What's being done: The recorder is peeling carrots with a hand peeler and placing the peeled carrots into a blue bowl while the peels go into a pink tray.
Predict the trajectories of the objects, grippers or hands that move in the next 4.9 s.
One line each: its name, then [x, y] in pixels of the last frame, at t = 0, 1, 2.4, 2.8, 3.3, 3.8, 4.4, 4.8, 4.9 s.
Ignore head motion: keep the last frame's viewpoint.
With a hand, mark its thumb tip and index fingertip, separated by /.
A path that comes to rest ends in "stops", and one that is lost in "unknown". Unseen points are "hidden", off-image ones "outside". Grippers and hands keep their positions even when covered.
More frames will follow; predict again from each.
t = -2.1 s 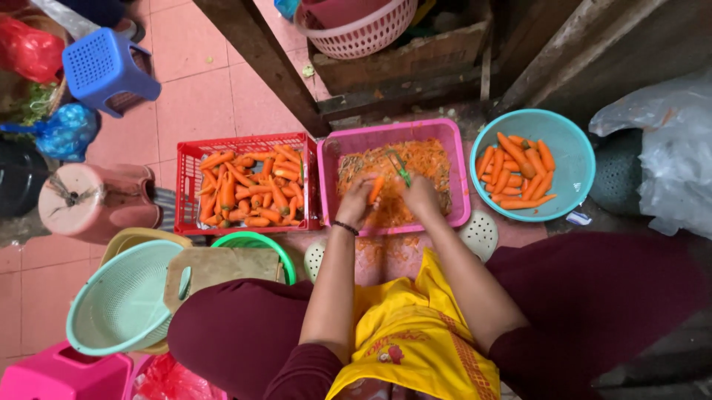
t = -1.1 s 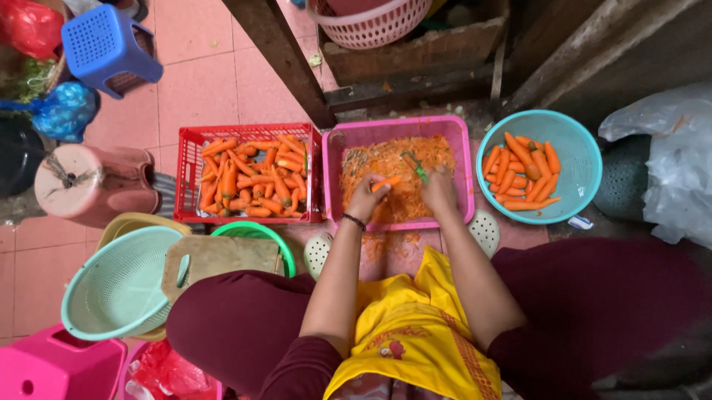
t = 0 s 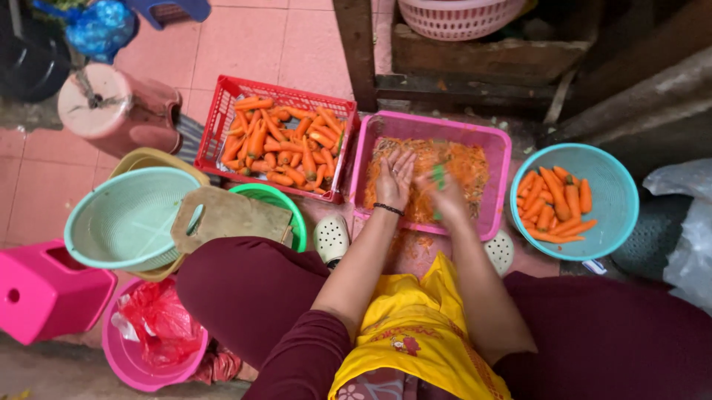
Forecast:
green-handled peeler: [438, 173] [422, 167] [416, 176] [419, 173] [419, 171] [399, 171] [424, 160] [444, 157] [434, 164]
thick tapered carrot: hidden hidden hidden hidden hidden [360, 179] [404, 157] [410, 168] [405, 165]
left hand: [379, 156]/[399, 148] [316, 145]/[295, 138] [277, 149]/[271, 140] [320, 166]/[324, 157] [306, 154]/[309, 145] [348, 173]/[358, 167] [407, 169]/[404, 153] [408, 181]/[405, 172] [405, 177]/[403, 170]
right hand: [420, 181]/[430, 178] [414, 179]/[416, 174] [408, 188]/[412, 187] [412, 186]/[416, 184] [412, 184]/[416, 182] [391, 179]/[393, 175] [425, 172]/[423, 172] [442, 170]/[446, 169] [433, 174]/[437, 173]

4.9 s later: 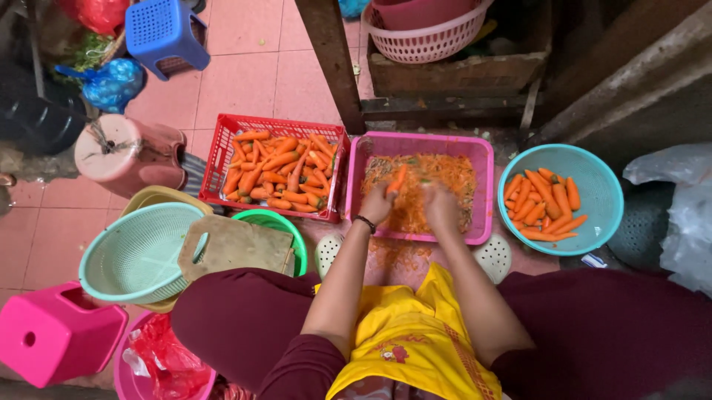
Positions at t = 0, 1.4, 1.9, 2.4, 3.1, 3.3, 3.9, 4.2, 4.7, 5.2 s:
green-handled peeler: [423, 179] [404, 198] [408, 193] [417, 184] [411, 188] [428, 180] [427, 180] [431, 179] [423, 180] [400, 188]
right hand: [423, 189]/[427, 187] [416, 206]/[416, 199] [416, 202]/[418, 194] [427, 200]/[426, 194] [423, 202]/[422, 196] [434, 193]/[432, 191] [430, 192]/[433, 192] [434, 194]/[432, 190] [426, 194]/[427, 190] [415, 198]/[415, 194]

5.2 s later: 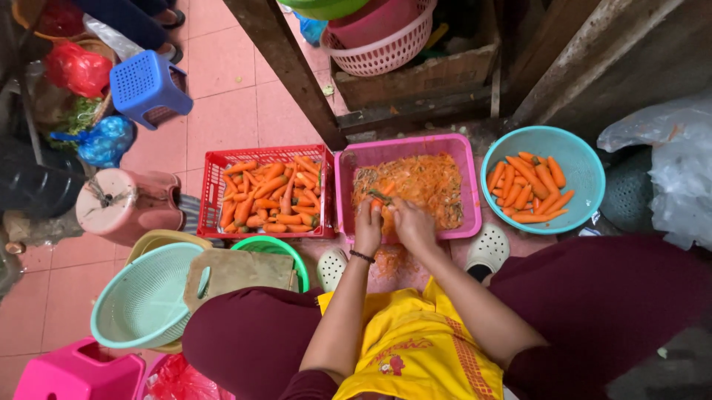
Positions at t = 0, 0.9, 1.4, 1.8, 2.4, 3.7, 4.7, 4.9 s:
green-handled peeler: [384, 199] [396, 193] [400, 193] [395, 195] [401, 196] [401, 204] [387, 206] [381, 214]
thick tapered carrot: [380, 199] [379, 203] [383, 203] [380, 207] [381, 206] [394, 224] [371, 218] [370, 223]
left hand: [380, 207]/[380, 199] [381, 210]/[380, 202] [372, 212]/[379, 206] [368, 211]/[377, 206] [371, 210]/[380, 206] [380, 212]/[374, 207] [361, 205]/[368, 200] [362, 203]/[368, 196]
right hand: [399, 207]/[399, 203] [411, 206]/[411, 204] [410, 203]/[408, 202] [405, 205]/[405, 202] [413, 209]/[409, 199] [398, 217]/[403, 204] [399, 223]/[397, 216] [389, 222]/[390, 219]

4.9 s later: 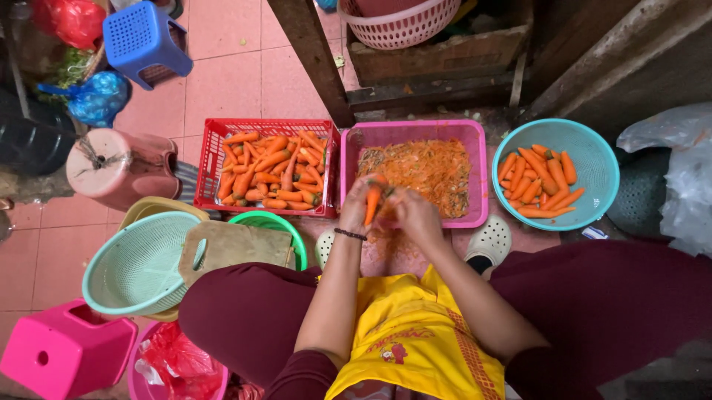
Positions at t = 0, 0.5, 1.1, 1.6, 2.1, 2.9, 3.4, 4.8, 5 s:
green-handled peeler: [386, 192] [392, 182] [416, 168] [432, 166] [420, 170] [412, 173] [392, 182] [396, 179] [416, 169]
thick tapered carrot: [373, 201] [376, 197] [390, 199] [413, 189] [400, 180] [390, 175] [391, 171] [397, 169] [395, 174]
left hand: [365, 180]/[373, 173] [369, 179]/[377, 172] [381, 185]/[387, 182] [407, 206]/[408, 200] [388, 194]/[394, 186] [383, 190]/[391, 189] [378, 187]/[385, 186] [383, 191]/[389, 184] [383, 192]/[389, 185]
right hand: [394, 201]/[395, 198] [401, 198]/[401, 195] [413, 181]/[415, 183] [423, 176]/[433, 180] [427, 189]/[428, 179] [422, 189]/[425, 186] [409, 197]/[410, 191] [408, 197]/[409, 188] [420, 188]/[422, 177]

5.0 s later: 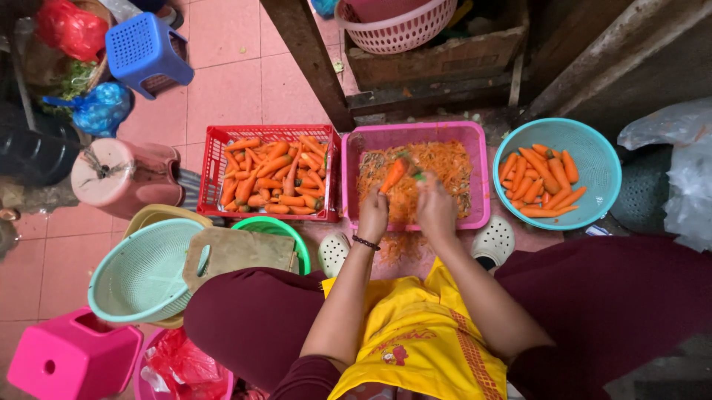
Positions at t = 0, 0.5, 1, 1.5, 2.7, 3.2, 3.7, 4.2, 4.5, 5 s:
green-handled peeler: [414, 170] [408, 177] [388, 184] [418, 164] [407, 170] [399, 176] [410, 166] [415, 166] stops
right hand: [419, 189]/[420, 177] [412, 189]/[416, 183] [406, 197]/[406, 194] [424, 181]/[428, 179] [419, 188]/[420, 182] [414, 190]/[416, 186] [419, 181]/[422, 175] [421, 181]/[424, 179] [422, 184]/[424, 182] [423, 179]/[426, 175]

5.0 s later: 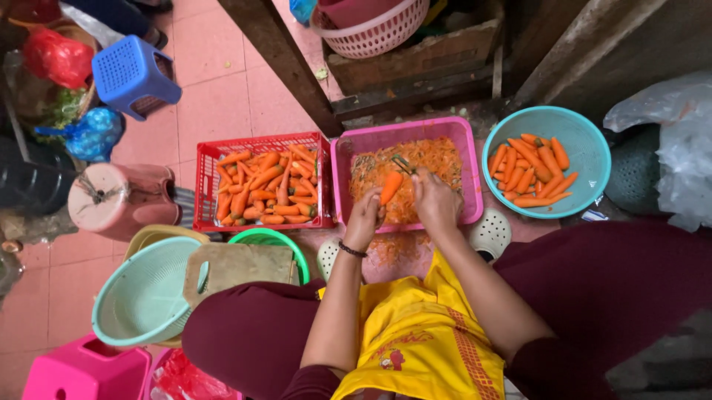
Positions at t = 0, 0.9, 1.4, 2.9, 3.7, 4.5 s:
green-handled peeler: [406, 168] [406, 168] [402, 177] [389, 180] [403, 176] [393, 186]
thick tapered carrot: [390, 188] [383, 189] [380, 189] [382, 186] [364, 183] [388, 190]
right hand: [414, 181]/[417, 177] [410, 184]/[412, 182] [406, 189]/[408, 188] [405, 187]/[408, 183] [405, 189]/[404, 194] [402, 199]/[406, 196]

